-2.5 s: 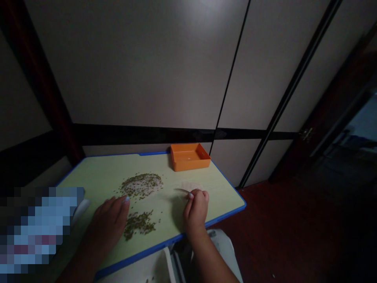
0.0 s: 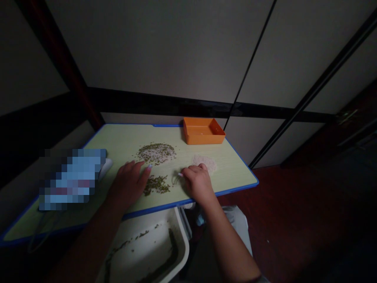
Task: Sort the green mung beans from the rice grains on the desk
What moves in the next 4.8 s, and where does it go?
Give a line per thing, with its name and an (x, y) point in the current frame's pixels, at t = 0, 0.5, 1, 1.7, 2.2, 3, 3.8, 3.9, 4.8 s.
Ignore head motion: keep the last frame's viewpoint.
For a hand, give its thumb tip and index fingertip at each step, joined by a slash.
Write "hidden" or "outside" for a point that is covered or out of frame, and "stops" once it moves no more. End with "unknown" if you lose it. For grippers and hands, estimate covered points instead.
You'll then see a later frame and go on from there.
small clear plastic scraper: (176, 175) (177, 175) (175, 178) (174, 175) (177, 174) (181, 171) (173, 174) (175, 171) (148, 170)
right hand: (182, 175)/(181, 178) (183, 175)/(181, 178) (183, 177)/(181, 181) (179, 176)/(180, 178) (183, 176)/(182, 177) (186, 169)/(186, 174) (176, 175)/(179, 177) (180, 170)/(183, 173) (152, 168)/(157, 167)

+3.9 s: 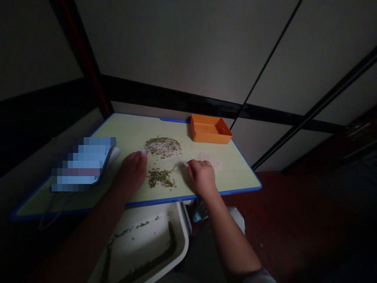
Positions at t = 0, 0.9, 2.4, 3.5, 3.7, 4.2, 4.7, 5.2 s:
small clear plastic scraper: (180, 166) (153, 162) (165, 178) (168, 167) (167, 171) (166, 173) (182, 175) (182, 177)
right hand: (185, 166)/(187, 169) (158, 161)/(162, 161) (166, 179)/(176, 179) (171, 164)/(179, 169) (170, 169)/(177, 173) (170, 171)/(178, 174) (184, 171)/(190, 176) (182, 173)/(188, 179)

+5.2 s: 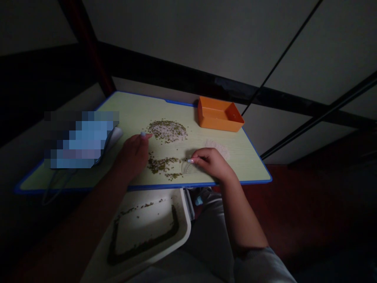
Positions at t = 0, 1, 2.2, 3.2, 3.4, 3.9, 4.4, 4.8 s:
small clear plastic scraper: (186, 164) (182, 164) (177, 166) (173, 167) (172, 166) (173, 166) (170, 169) (168, 173)
right hand: (186, 160)/(192, 166) (182, 161)/(188, 167) (179, 162)/(184, 169) (173, 164)/(180, 169) (173, 164)/(180, 169) (171, 165)/(179, 169) (170, 167)/(178, 171) (170, 169)/(177, 174)

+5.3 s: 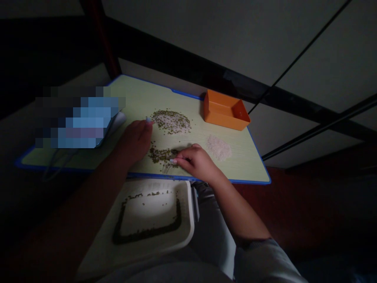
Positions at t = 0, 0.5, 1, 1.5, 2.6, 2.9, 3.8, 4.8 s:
small clear plastic scraper: (168, 164) (177, 161) (174, 160) (167, 161) (162, 156) (162, 156) (167, 153) (163, 155)
right hand: (168, 161)/(176, 168) (181, 159)/(184, 166) (177, 160)/(179, 166) (172, 159)/(175, 166) (167, 157)/(169, 165) (167, 157)/(170, 163) (173, 155)/(174, 161) (167, 156)/(170, 161)

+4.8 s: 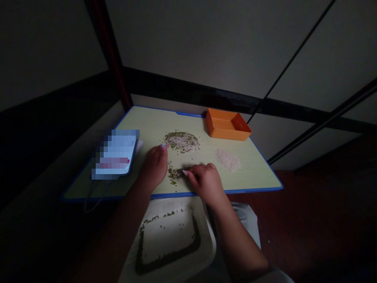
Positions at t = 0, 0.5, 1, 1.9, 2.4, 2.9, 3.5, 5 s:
small clear plastic scraper: (180, 173) (176, 173) (172, 170) (170, 169) (176, 163) (173, 162) (164, 170) (159, 174)
small pile of green mung beans: (174, 175) (174, 174) (173, 173) (171, 173) (175, 171) (173, 167) (171, 173) hidden
left hand: (163, 144)/(172, 148) (164, 144)/(172, 149) (156, 141)/(169, 144) (153, 130)/(167, 140) (155, 132)/(168, 141) (154, 132)/(166, 139) (154, 132)/(165, 138) (151, 132)/(165, 139)
right hand: (184, 173)/(187, 178) (181, 172)/(184, 177) (176, 169)/(180, 172) (174, 167)/(178, 172) (181, 164)/(184, 169) (177, 159)/(182, 163) (167, 166)/(172, 166) (163, 170)/(167, 170)

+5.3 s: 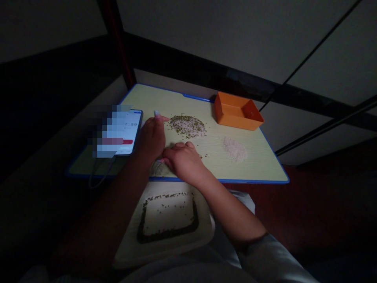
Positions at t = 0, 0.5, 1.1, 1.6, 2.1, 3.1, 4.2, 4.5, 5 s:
small clear plastic scraper: (157, 164) (165, 165) (218, 153) (207, 163) (206, 159) (211, 152) (218, 145) (228, 144) (236, 115)
small pile of green mung beans: hidden (179, 151) (186, 156) stops
left hand: (156, 110)/(170, 122) (158, 113)/(170, 123) (171, 123)/(172, 130) (165, 124)/(167, 129) (168, 125)/(168, 131) unknown
right hand: (159, 156)/(162, 159) (171, 161)/(173, 164) (225, 152)/(219, 159) (214, 162)/(215, 168) (211, 158)/(212, 163) (218, 151)/(218, 157) (225, 146)/(224, 151) (235, 145)/(233, 149) (243, 113)/(239, 125)

